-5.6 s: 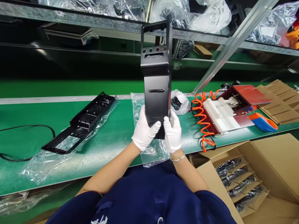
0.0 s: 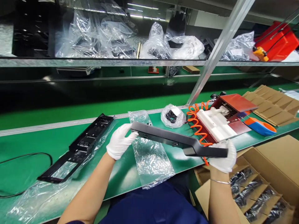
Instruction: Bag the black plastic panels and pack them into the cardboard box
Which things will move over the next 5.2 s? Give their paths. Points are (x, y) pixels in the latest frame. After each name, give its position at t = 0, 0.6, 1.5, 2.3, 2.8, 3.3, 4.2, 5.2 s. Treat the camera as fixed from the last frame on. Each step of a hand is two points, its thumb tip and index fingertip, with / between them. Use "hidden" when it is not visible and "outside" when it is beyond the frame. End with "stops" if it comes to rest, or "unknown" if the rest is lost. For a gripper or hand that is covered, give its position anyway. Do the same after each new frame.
long black plastic panel: (180, 141) (142, 149) (135, 164) (133, 166) (133, 163) (146, 165) hidden (190, 156)
clear plastic bag: (150, 152) (150, 152) (150, 152) (150, 152) (150, 152) (150, 152) (135, 125) (132, 123)
left hand: (137, 131)/(136, 127) (104, 163)/(104, 150) (123, 188)/(123, 185) (123, 188)/(123, 184) (120, 188)/(120, 185) (117, 196)/(125, 198) (123, 112)/(118, 111) (146, 133)/(146, 138)
right hand: (227, 139)/(226, 152) (197, 128)/(189, 136) (140, 134)/(144, 139) (122, 145)/(132, 153) (133, 133)/(138, 137) (182, 127)/(174, 139) unknown

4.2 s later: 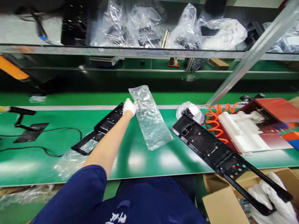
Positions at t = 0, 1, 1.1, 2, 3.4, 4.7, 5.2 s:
long black plastic panel: hidden (205, 162) (202, 161) (209, 165) (196, 157) (172, 134) (183, 136)
clear plastic bag: (150, 118) (149, 116) (150, 116) (151, 116) (152, 119) (170, 133) (181, 134)
left hand: (141, 104)/(136, 102) (160, 128)/(159, 133) (161, 129)/(160, 133) (163, 130)/(162, 133) (170, 131)/(170, 133) (185, 153)/(185, 157) unknown

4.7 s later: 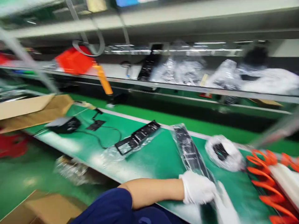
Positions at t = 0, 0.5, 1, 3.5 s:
long black plastic panel: (196, 165) (209, 172) (227, 181) hidden
clear plastic bag: (194, 162) (208, 168) (226, 177) hidden

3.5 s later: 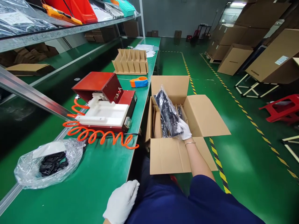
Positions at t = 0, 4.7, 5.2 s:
long black plastic panel: (168, 113) (159, 121) hidden
clear plastic bag: (168, 113) (159, 121) hidden
right hand: (176, 123)/(174, 119) (156, 124)/(158, 122) unknown

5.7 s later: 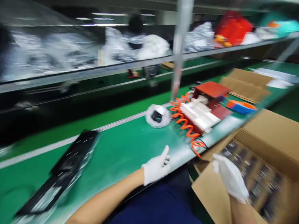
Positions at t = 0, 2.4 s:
left hand: (170, 170)/(170, 148) (92, 157)/(94, 156)
right hand: (217, 158)/(209, 156) (128, 145)/(134, 134)

